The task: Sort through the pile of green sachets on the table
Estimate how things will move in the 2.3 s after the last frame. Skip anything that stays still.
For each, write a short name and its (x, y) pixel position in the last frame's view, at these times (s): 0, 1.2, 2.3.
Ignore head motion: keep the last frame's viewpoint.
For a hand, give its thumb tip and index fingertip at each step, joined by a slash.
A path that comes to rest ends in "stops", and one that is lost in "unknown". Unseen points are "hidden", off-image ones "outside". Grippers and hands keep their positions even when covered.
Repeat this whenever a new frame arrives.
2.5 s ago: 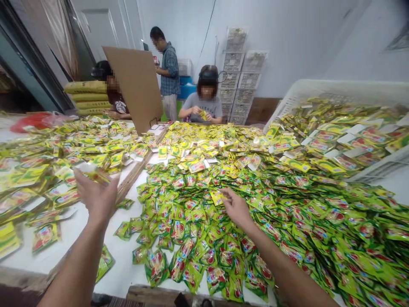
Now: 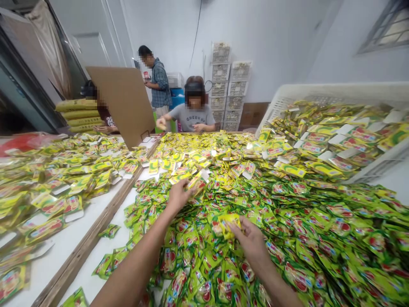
small yellow sachet: (230, 224) (215, 234) hidden
small yellow carton: (197, 183) (199, 260) (195, 268)
left hand: (194, 189)/(191, 187) (194, 258)/(195, 249) (195, 259)/(193, 250)
right hand: (229, 221)/(229, 220) (214, 236)/(219, 232) (210, 253)/(209, 248)

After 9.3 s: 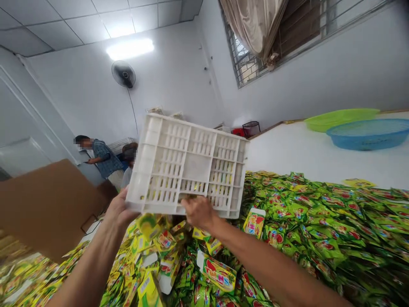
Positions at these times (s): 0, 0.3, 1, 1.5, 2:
white plastic crate: (189, 166) (209, 151) (235, 151) (224, 166) (203, 184)
small yellow carton: hidden hidden (177, 251) outside outside
right hand: (191, 211)/(186, 207) (210, 186)/(207, 180) (247, 161)/(249, 159) (254, 198)/(262, 195) outside

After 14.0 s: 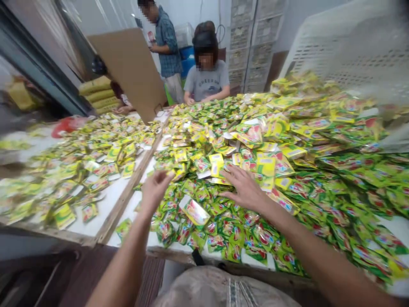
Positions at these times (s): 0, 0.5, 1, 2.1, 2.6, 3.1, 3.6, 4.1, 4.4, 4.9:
small yellow carton: hidden hidden hidden hidden hidden hidden (196, 199) (198, 203) (221, 212) (224, 199)
left hand: (174, 177)/(170, 176) (187, 201)/(175, 186) (234, 186)/(235, 166) (205, 188)/(205, 176) unknown
right hand: (220, 192)/(220, 171) (206, 170)/(204, 168) (253, 143)/(250, 148) unknown

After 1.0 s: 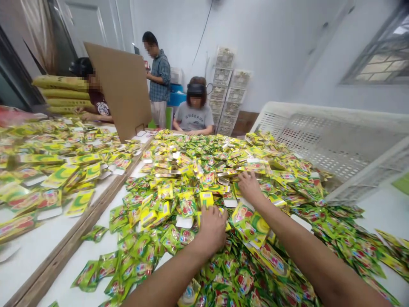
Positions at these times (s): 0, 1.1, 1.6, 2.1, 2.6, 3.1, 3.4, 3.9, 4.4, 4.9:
small yellow carton: hidden hidden hidden hidden (190, 261) (194, 270) (227, 285) (228, 263) (218, 286) outside
small green sachet: hidden hidden hidden hidden hidden hidden hidden hidden (245, 286) (232, 296)
left hand: (229, 236)/(228, 211) (196, 238)/(196, 221) unknown

